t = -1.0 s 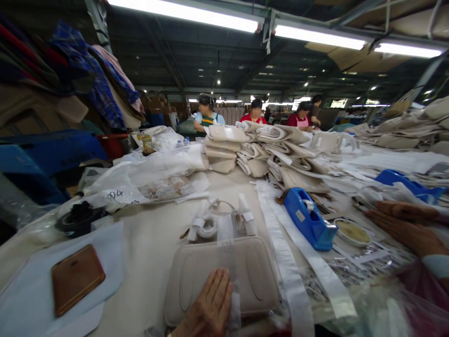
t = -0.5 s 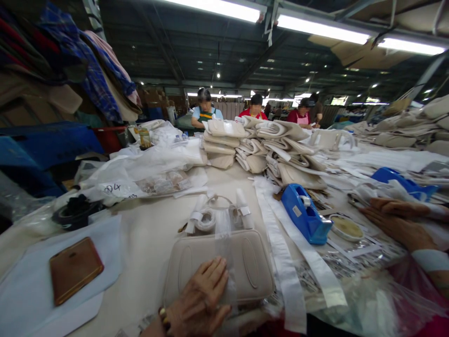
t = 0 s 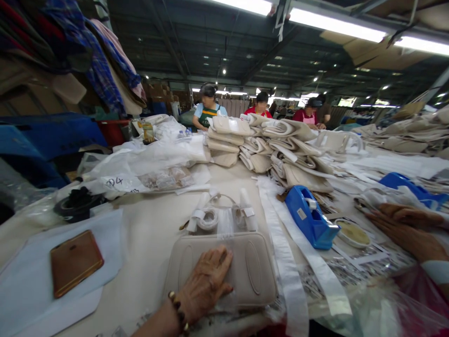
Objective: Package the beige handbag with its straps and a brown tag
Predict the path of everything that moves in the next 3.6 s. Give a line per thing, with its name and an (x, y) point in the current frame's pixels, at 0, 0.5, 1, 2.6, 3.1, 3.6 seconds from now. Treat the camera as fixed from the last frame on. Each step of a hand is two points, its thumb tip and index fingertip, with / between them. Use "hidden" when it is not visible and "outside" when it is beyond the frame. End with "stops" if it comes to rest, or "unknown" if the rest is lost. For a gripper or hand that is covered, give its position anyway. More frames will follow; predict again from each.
translucent plastic wrapping strip: (227, 262) (226, 284) (228, 257) (230, 229) stops
left hand: (225, 283)/(232, 254) (232, 306)/(232, 256) (227, 277)/(237, 262) unknown
right hand: (412, 223)/(379, 223) (385, 222)/(364, 221) (233, 238)/(231, 248) (322, 211)/(321, 217) (344, 238)/(339, 248) (315, 242)/(319, 251)

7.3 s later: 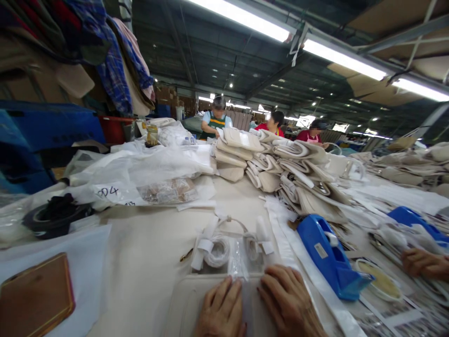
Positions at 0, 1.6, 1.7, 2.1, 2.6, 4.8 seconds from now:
left hand: (244, 317)/(244, 301) (211, 248)/(200, 237) (210, 246)/(201, 235) (251, 242)/(250, 230) (262, 240)/(254, 232) (210, 241)/(209, 232)

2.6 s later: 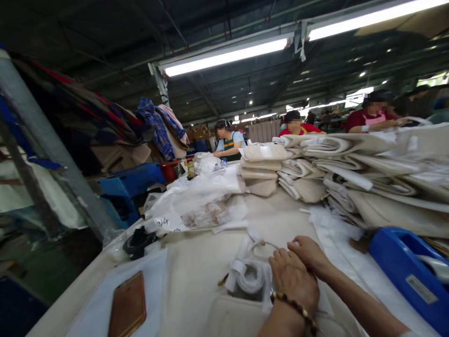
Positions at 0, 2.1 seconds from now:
left hand: (304, 267)/(293, 256) (243, 265)/(243, 255)
right hand: (292, 243)/(292, 251) (245, 236)/(248, 242)

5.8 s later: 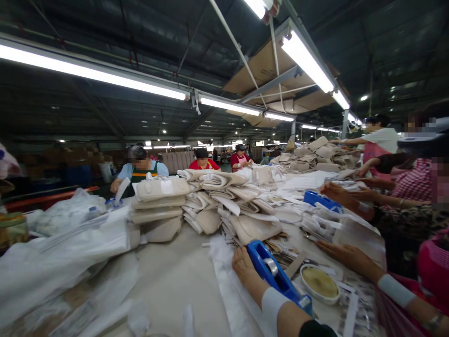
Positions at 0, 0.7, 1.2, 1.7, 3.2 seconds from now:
brown tag with string: hidden (221, 259) outside outside outside
right hand: (233, 265)/(228, 260) (218, 248)/(218, 252) (231, 305)/(236, 310) outside outside

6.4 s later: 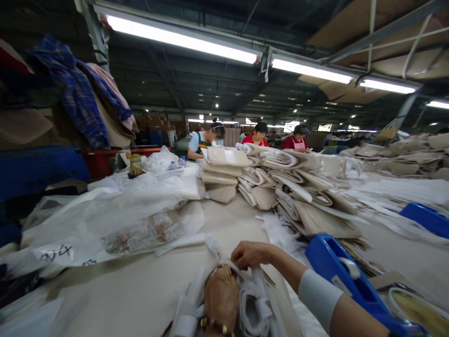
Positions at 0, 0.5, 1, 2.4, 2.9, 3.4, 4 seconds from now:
brown tag with string: (229, 262) (234, 263) (236, 262) (241, 264) (246, 262) (245, 273) (241, 270)
left hand: (226, 273)/(233, 276) (231, 271)/(236, 279) (232, 266)/(235, 274) (243, 274)/(239, 249) unknown
right hand: (238, 268)/(232, 273) (245, 261)/(242, 264) (243, 251)/(239, 251) (237, 259)/(239, 260) (246, 265)/(240, 261) (240, 286)/(236, 256) (236, 277)/(237, 279)

